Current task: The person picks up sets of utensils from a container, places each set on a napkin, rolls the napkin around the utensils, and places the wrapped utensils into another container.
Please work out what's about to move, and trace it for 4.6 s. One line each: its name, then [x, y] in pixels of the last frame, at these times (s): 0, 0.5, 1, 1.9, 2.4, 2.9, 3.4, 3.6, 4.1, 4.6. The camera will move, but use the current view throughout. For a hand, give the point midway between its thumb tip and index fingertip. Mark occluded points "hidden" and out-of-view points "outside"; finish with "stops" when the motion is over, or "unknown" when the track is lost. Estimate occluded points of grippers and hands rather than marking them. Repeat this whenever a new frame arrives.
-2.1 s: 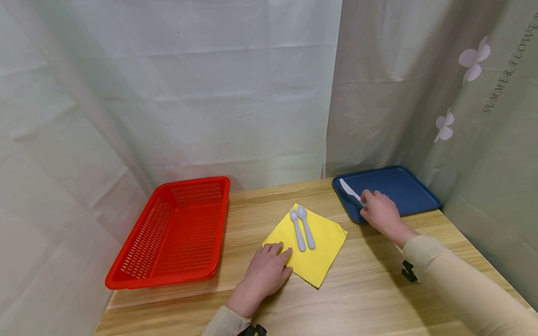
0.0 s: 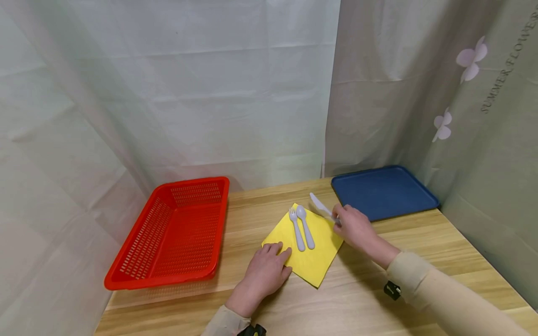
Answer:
pale lavender plastic knife: [323, 208] [319, 214] [315, 218] [313, 218] stops
right hand: [327, 223] [322, 229] [317, 232] [313, 235] [311, 234] [312, 239] [311, 244] [310, 243] [312, 257] [316, 270]

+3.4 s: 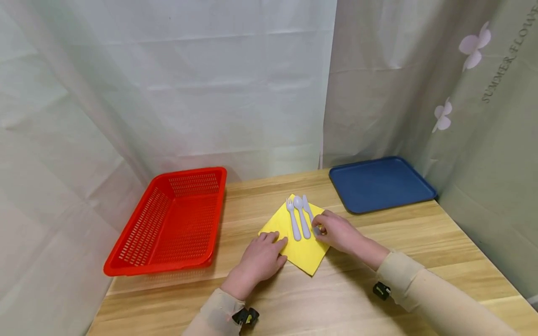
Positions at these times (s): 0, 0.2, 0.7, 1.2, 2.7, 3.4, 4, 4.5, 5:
yellow napkin: [301, 234] [301, 234] [301, 234] [301, 234] [300, 230] [299, 226] stops
left hand: [278, 251] [278, 251] [283, 256] [289, 266] [288, 265] [285, 248] [285, 229] [284, 226] [280, 226]
right hand: [307, 234] [306, 234] [308, 247] [312, 260] [310, 254] [307, 242] [308, 233] [309, 228] [309, 228]

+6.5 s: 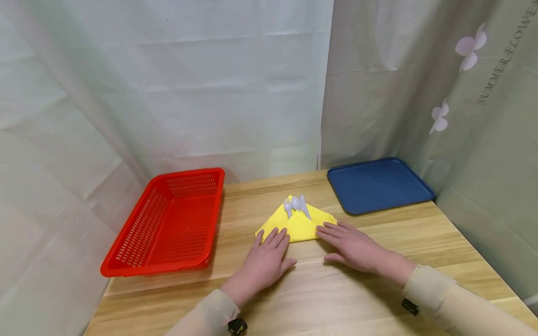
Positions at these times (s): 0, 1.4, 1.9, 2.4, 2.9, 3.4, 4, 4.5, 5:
left hand: [283, 249] [299, 244] [303, 244] stops
right hand: [312, 246] [320, 223] [320, 225] [320, 227] [320, 229] [316, 225] [321, 226] [325, 233] [327, 230]

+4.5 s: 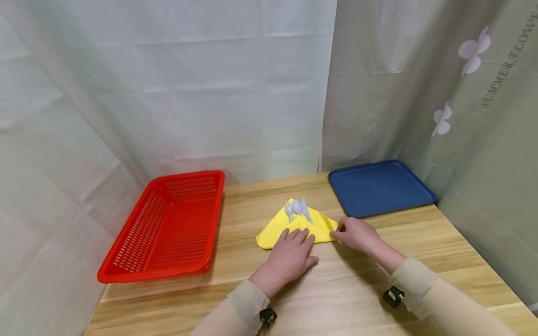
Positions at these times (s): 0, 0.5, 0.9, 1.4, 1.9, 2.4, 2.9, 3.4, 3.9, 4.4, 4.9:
right hand: [326, 236] [329, 234] [325, 231] [323, 239] [319, 237] [311, 238] [308, 238] [307, 239] [304, 240] stops

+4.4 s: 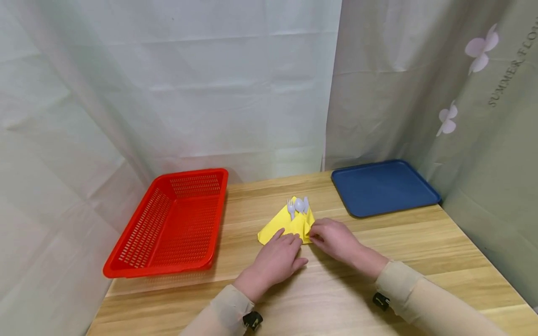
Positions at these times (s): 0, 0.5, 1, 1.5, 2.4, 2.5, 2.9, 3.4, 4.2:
left hand: [294, 255] [299, 246] [295, 247] [292, 246] [290, 248] [289, 248] [288, 246] [286, 244] [258, 231]

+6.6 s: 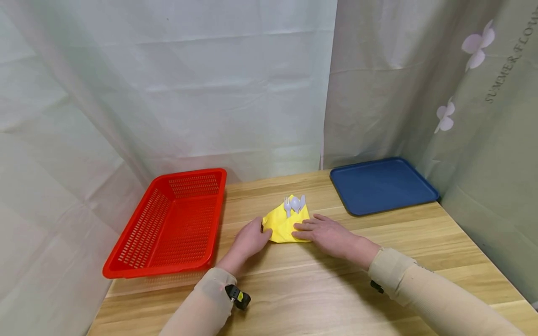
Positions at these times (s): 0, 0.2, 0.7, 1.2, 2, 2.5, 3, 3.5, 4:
left hand: [259, 230] [265, 231] [266, 234] [270, 228] [266, 226] [268, 232] [273, 228] [278, 229] [280, 229]

